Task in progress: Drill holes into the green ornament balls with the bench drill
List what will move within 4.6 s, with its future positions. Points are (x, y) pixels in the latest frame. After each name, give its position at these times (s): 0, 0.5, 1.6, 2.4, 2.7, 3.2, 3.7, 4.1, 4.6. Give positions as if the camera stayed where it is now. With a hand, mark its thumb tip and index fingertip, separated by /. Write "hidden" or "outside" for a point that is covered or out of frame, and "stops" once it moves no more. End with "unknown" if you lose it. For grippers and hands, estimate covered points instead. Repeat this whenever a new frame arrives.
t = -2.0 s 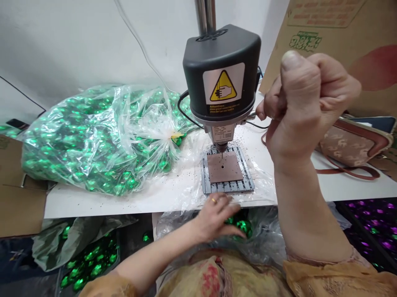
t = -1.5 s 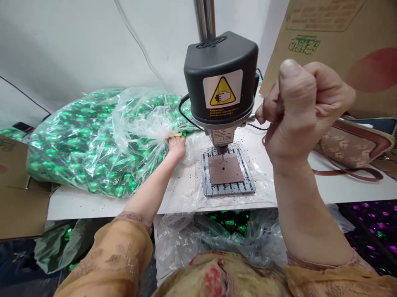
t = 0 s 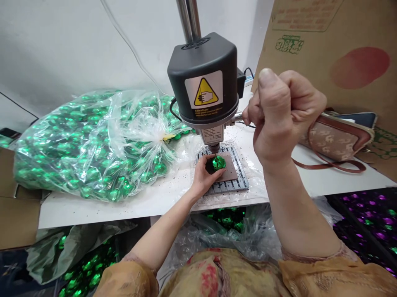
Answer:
green ornament ball: (219, 163) (216, 163) (232, 216) hidden hidden hidden hidden hidden hidden
green ornament ball: hidden hidden hidden (181, 143) (184, 146) (186, 141) (206, 157) (214, 161) (217, 163)
left hand: (224, 168)/(215, 157) (225, 169)/(215, 157) (253, 243)/(249, 224) (188, 144)/(186, 143) (189, 149)/(192, 143) (190, 145)/(184, 136) (204, 156)/(201, 149) (217, 166)/(213, 154) (221, 171)/(215, 156)
right hand: (263, 74)/(272, 120) (263, 112)/(274, 142) (264, 67)/(269, 110) (265, 72)/(266, 117) (264, 73)/(266, 118) (265, 79)/(270, 121) (264, 74)/(275, 119) (263, 73)/(275, 118) (259, 72)/(271, 118)

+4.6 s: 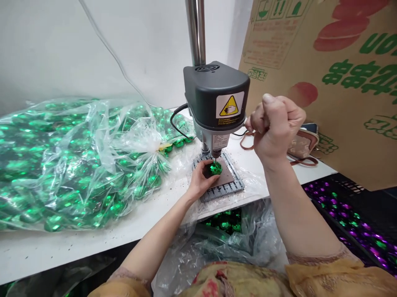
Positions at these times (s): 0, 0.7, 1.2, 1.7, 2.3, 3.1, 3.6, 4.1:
drill press feed lever: (246, 124) (249, 125) (249, 125) (246, 129) (244, 131) (247, 122) (249, 117) (249, 116)
green ornament ball: (215, 168) (211, 165) (217, 168) (216, 169) (217, 168) (217, 168) (215, 170) (230, 221)
left hand: (220, 175)/(213, 162) (214, 167)/(208, 158) (221, 175)/(213, 162) (222, 174)/(213, 162) (222, 174)/(213, 163) (222, 173)/(213, 162) (221, 175)/(212, 167) (236, 242)/(239, 227)
right hand: (266, 93)/(272, 124) (270, 86)/(265, 120) (268, 90)/(267, 121) (270, 117)/(272, 143) (263, 133)/(266, 152) (261, 89)/(271, 115) (257, 78)/(269, 101) (258, 75)/(267, 103)

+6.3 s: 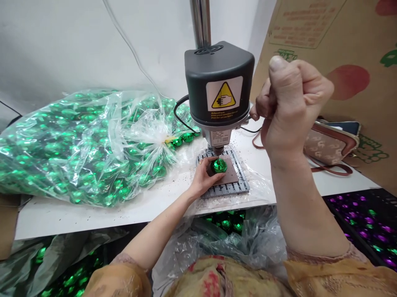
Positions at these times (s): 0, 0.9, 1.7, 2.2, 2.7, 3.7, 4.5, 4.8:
drill press feed lever: (251, 116) (247, 126) (249, 120) (249, 120) (249, 119) (251, 120) (248, 124) (248, 125)
green ornament ball: (220, 167) (220, 167) (214, 169) (216, 200) hidden hidden hidden hidden
green ornament ball: (187, 138) (187, 138) (187, 138) (187, 138) (189, 135) (220, 165) stops
left hand: (225, 174)/(218, 159) (225, 174)/(217, 159) (222, 174)/(212, 163) (220, 198)/(224, 193) (197, 137)/(194, 133) (222, 171)/(218, 160) (225, 173)/(218, 159) (226, 173)/(217, 160)
right hand: (275, 56)/(280, 100) (271, 126)/(275, 155) (275, 79)/(279, 116) (280, 76)/(282, 117) (278, 78)/(278, 119) (283, 79)/(279, 120) (281, 113)/(283, 146) (271, 127)/(279, 154)

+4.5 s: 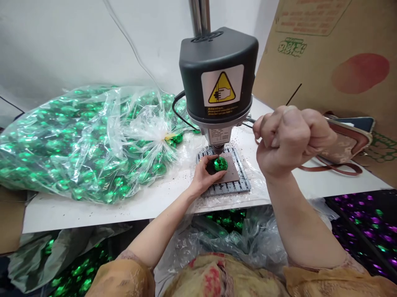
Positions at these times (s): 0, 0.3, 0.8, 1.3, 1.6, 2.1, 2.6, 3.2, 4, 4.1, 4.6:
drill press feed lever: (250, 121) (250, 122) (250, 123) (251, 118) (250, 117) (253, 117) (253, 118) (254, 118) (258, 121) stops
green ornament ball: (220, 165) (220, 164) (220, 164) (233, 225) hidden hidden hidden hidden hidden hidden hidden
green ornament ball: (177, 139) (177, 139) (177, 139) (177, 139) (177, 139) (185, 136) (218, 162) (226, 164) (217, 171) (216, 171) (211, 161)
left hand: (226, 171)/(218, 158) (227, 172)/(218, 158) (226, 171)/(217, 157) (235, 244)/(239, 236) (191, 154)/(196, 153) (189, 139)/(187, 130) (208, 163)/(206, 158) (232, 196)/(237, 198) (219, 172)/(214, 161) (223, 176)/(212, 163) (211, 164)/(206, 153)
right hand: (288, 109)/(288, 146) (275, 124)/(283, 154) (276, 123)/(278, 151) (288, 64)/(288, 109) (290, 68)/(287, 118) (292, 71)/(286, 119) (286, 75)/(284, 119) (287, 76)/(290, 122) (293, 82)/(290, 122) (293, 81)/(289, 122) (290, 81)/(290, 125)

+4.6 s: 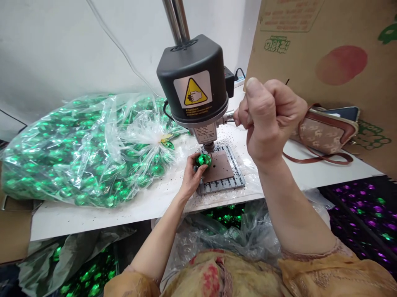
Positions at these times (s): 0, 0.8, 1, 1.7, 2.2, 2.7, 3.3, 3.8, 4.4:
green ornament ball: (204, 160) (213, 163) (214, 162) (214, 163) (214, 163) (236, 216) hidden hidden hidden
green ornament ball: (168, 146) (168, 146) (168, 146) (168, 146) (168, 146) (168, 146) (165, 140) (177, 147) (200, 159)
left hand: (205, 163)/(200, 153) (221, 167)/(212, 155) (221, 167)/(212, 155) (221, 169)/(212, 155) (221, 168)/(212, 155) (240, 229)/(240, 220) (171, 145)/(175, 145) unknown
right hand: (248, 82)/(261, 121) (248, 86)/(262, 120) (249, 87)/(262, 123) (249, 123)/(263, 147) (243, 137)/(259, 155) (250, 60)/(261, 106) (252, 73)/(254, 116) (249, 76)/(256, 118) (251, 75)/(257, 118)

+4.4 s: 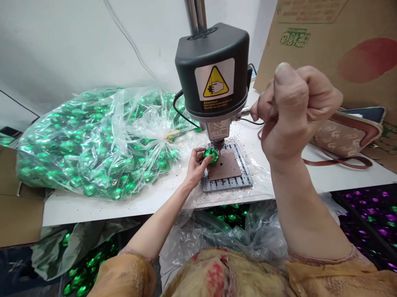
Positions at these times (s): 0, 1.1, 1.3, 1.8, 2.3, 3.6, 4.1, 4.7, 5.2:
green ornament ball: (211, 155) (222, 158) (222, 159) (221, 159) (221, 160) hidden hidden hidden hidden
green ornament ball: hidden hidden hidden hidden hidden hidden hidden (186, 142) (211, 152)
left hand: (211, 155)/(207, 149) (227, 165)/(219, 152) (227, 167)/(219, 153) (227, 168)/(218, 153) (226, 167)/(218, 153) (191, 160)/(199, 156) unknown
right hand: (284, 62)/(281, 113) (287, 71)/(279, 117) (290, 79)/(281, 126) (278, 105)/(282, 138) (268, 124)/(284, 147) (274, 36)/(277, 85) (276, 36)/(276, 85) (277, 39)/(274, 89) (277, 40)/(280, 92)

